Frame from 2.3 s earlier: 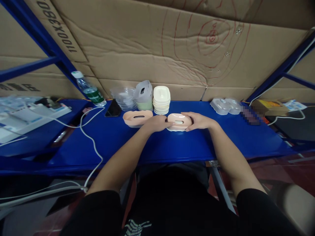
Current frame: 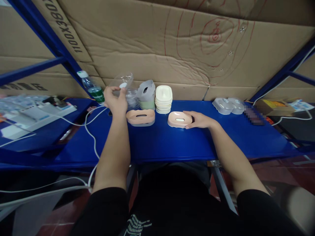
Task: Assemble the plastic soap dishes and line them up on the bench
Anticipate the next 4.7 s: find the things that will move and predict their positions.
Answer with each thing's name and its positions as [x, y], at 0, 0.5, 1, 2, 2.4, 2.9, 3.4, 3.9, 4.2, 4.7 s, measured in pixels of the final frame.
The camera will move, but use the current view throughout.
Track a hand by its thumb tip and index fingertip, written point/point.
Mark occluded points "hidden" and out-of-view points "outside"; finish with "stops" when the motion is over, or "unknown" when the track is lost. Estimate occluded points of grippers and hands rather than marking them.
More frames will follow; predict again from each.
pink slotted soap dish tray: [180, 119] [180, 119] [180, 119] [181, 120] [180, 120] [181, 120] [200, 107] [208, 104] stops
clear plastic lid: hidden hidden [184, 105] [181, 115] [180, 116] [181, 117] [201, 105] [209, 102] stops
right hand: [185, 129]/[181, 112] [187, 113]/[190, 98] [190, 109]/[193, 111] [187, 111]/[196, 124] [186, 114]/[195, 126] [186, 122]/[185, 112] [199, 113]/[201, 104] [199, 112]/[204, 103] stops

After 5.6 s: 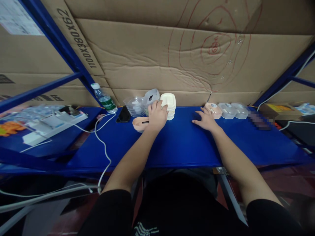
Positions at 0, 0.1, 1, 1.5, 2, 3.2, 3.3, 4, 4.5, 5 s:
cream soap dish base: [168, 100] [168, 100] [186, 127] [184, 130] [182, 132] [182, 135] [182, 135] [182, 138] stops
pink slotted soap dish tray: [141, 123] [141, 123] [141, 123] [141, 123] [148, 122] [185, 120] [184, 124] [183, 129] stops
left hand: [167, 112]/[168, 106] [167, 112]/[168, 105] [175, 131]/[178, 133] [169, 125]/[169, 121] [157, 122]/[154, 124] [176, 131]/[177, 113] [174, 134]/[176, 120] [174, 140]/[174, 130] [173, 140]/[174, 131] [146, 103]/[146, 101]
right hand: [192, 121]/[195, 112] [192, 121]/[194, 112] [191, 120]/[191, 117] [189, 129]/[198, 131] [188, 130]/[198, 130] [190, 131]/[186, 111] [191, 134]/[186, 116] [192, 139]/[184, 124] stops

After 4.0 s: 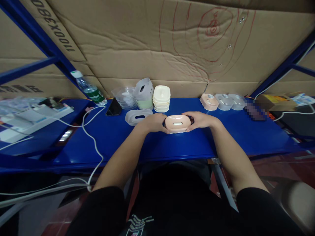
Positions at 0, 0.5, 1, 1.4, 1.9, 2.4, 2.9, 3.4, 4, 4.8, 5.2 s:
pink slotted soap dish tray: [177, 123] [177, 123] [177, 123] [177, 123] [177, 123] [177, 123] [177, 123] [177, 123] [178, 121] [192, 109] [194, 105]
clear plastic lid: [125, 96] [125, 96] [125, 96] [125, 97] [118, 86] [162, 92] [178, 109] [177, 119] [178, 118] [192, 107] [194, 103]
left hand: [169, 133]/[169, 123] [168, 133]/[168, 124] [137, 95]/[137, 91] [129, 98]/[125, 96] [119, 91]/[117, 90] [141, 94]/[147, 102] [164, 98]/[168, 102] [176, 127]/[171, 113] [171, 129]/[172, 111] [176, 124]/[177, 115] [176, 124]/[176, 115]
right hand: [187, 132]/[179, 117] [187, 131]/[179, 116] [187, 131]/[179, 115] [186, 131]/[179, 115] [186, 131]/[178, 114] [183, 117]/[183, 99] [183, 121]/[182, 99] [186, 128]/[183, 114] [186, 130]/[184, 115] [194, 115]/[198, 106] [195, 110]/[195, 103]

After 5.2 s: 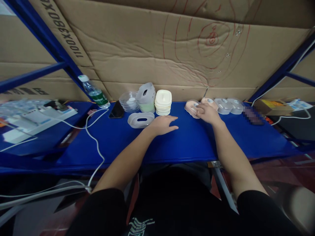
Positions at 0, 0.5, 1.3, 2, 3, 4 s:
cream soap dish base: [163, 97] [163, 97] [163, 98] [170, 99] [180, 126] [179, 129]
left hand: [177, 127]/[177, 118] [178, 128]/[177, 119] [169, 116]/[169, 105] [167, 112]/[170, 108] [173, 126]/[173, 127] [160, 117]/[160, 109]
right hand: [195, 113]/[195, 106] [197, 111]/[197, 104] [189, 112]/[188, 106] [187, 110]/[187, 105] [186, 124]/[188, 122] [183, 125]/[187, 125]

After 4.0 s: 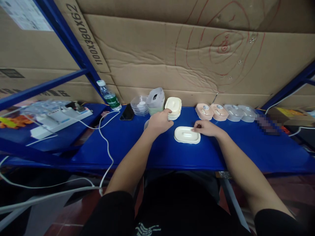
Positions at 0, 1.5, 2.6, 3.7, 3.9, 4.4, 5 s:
cream soap dish base: [187, 135] [184, 144] [184, 136] [181, 135] stops
gray slotted soap dish tray: [149, 124] [185, 133] [184, 127] [181, 127] stops
left hand: [169, 122]/[170, 114] [174, 142]/[176, 135] [176, 138]/[179, 125] [163, 109]/[161, 101] [156, 106]/[155, 102] [156, 105]/[155, 102] [140, 101]/[140, 101]
right hand: [191, 131]/[195, 131] [195, 145]/[185, 125] [193, 137]/[186, 119] [190, 137]/[185, 120] stops

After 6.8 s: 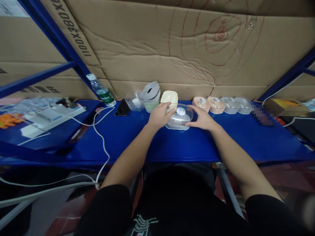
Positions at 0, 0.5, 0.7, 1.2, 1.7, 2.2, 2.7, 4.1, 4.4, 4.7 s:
gray slotted soap dish tray: [178, 123] [178, 122] [178, 121] [179, 122] [181, 124] [190, 112] [188, 109] [187, 105] stops
clear plastic lid: [180, 114] [178, 119] [178, 118] [179, 119] [182, 120] [190, 110] [189, 106] [187, 102] stops
left hand: [175, 109]/[172, 105] [176, 115]/[170, 116] [175, 115]/[169, 116] [175, 116]/[169, 115] [178, 117]/[174, 115] [182, 123]/[180, 115] [184, 129]/[183, 118] [167, 110]/[168, 108] [168, 110]/[169, 108] [169, 110]/[170, 108]
right hand: [185, 126]/[185, 104] [185, 129]/[183, 111] [185, 128]/[184, 110] [186, 128]/[184, 112] [188, 133]/[181, 113] [190, 123]/[191, 106] [190, 115]/[188, 105] [184, 121]/[182, 108] stops

